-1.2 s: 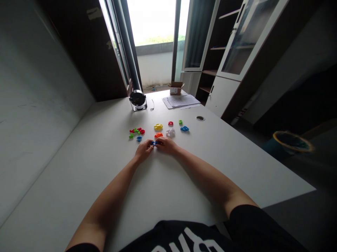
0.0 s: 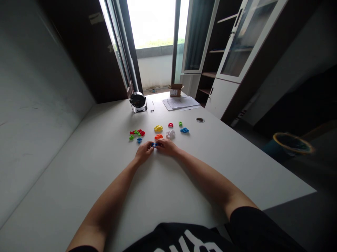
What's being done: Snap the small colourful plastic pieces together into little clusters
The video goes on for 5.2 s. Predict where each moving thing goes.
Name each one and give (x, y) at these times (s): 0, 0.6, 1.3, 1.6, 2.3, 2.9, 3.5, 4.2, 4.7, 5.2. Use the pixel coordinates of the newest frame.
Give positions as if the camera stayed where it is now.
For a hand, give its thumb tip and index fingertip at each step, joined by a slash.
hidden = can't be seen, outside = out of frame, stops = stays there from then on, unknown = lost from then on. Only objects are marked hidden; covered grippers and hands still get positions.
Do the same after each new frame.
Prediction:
blue plastic toy bolt and nut: (154, 145) (154, 145) (154, 144) (155, 144) (155, 144) (155, 144) (155, 144) (155, 145) (169, 128) (189, 128)
left hand: (154, 148)/(155, 145) (154, 147)/(155, 145) (154, 147)/(154, 142) (154, 147)/(155, 143) (154, 146)/(155, 144) (154, 146)/(155, 145) (154, 146)/(154, 144) (155, 146)/(155, 144) (142, 141)/(143, 140) (133, 142)/(132, 137)
right hand: (157, 147)/(156, 146) (157, 147)/(157, 146) (157, 146)/(157, 146) (157, 147)/(156, 145) (158, 147)/(156, 144) (158, 146)/(155, 143) (156, 146)/(156, 144) (156, 147)/(155, 144) (169, 131)/(170, 128) (187, 129)/(190, 128)

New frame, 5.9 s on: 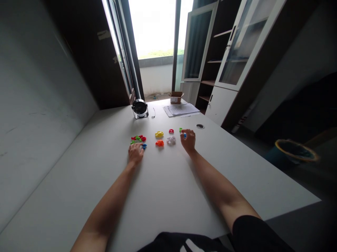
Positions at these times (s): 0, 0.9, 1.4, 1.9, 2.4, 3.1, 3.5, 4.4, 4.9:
blue plastic toy bolt and nut: (144, 146) (147, 150) (151, 150) (153, 150) (153, 150) stops
left hand: (143, 149)/(144, 145) (146, 152)/(149, 148) (150, 152)/(152, 149) (151, 152)/(153, 149) (152, 153)/(153, 148) (152, 153)/(151, 150) (153, 154)/(153, 150) stops
right hand: (183, 134)/(182, 133) (157, 153)/(156, 154) (156, 154)/(154, 152) (157, 152)/(154, 148) (158, 152)/(155, 148) (158, 152)/(156, 151) stops

